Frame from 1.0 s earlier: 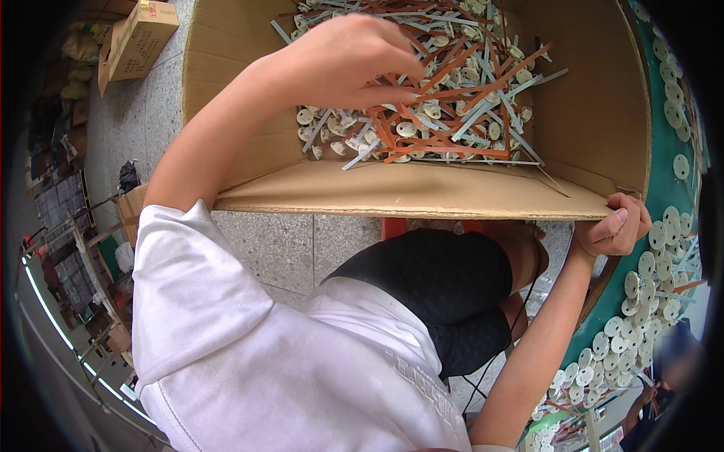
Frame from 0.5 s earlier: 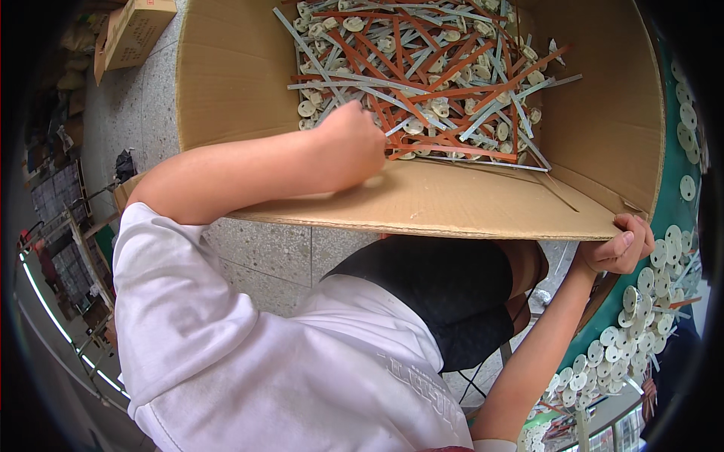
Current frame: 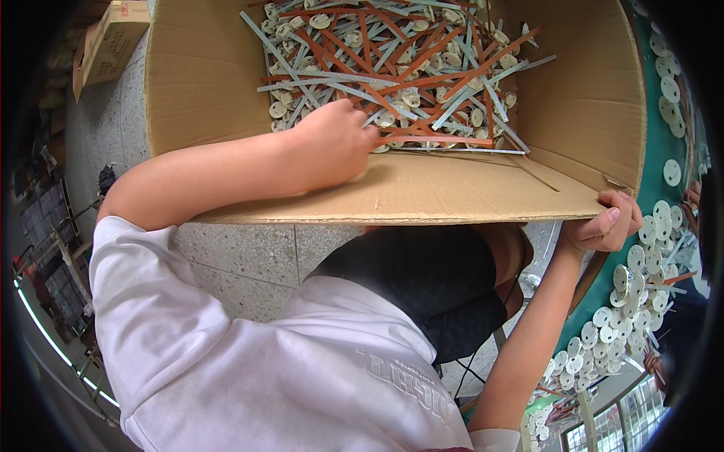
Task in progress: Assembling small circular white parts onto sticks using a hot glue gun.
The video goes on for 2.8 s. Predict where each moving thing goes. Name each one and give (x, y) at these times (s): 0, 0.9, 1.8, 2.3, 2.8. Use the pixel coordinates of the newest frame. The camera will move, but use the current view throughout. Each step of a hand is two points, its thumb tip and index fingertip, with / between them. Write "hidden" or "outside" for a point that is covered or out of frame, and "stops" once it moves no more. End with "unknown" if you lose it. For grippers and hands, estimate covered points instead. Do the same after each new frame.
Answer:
bunch of orange and grey sticks: (413, 139) (409, 121) (409, 118) (411, 115) (411, 112)
left hand: (349, 158)/(346, 150) (411, 115)/(420, 109) (417, 125)/(420, 126) (413, 122)/(420, 128) (408, 120)/(415, 127)

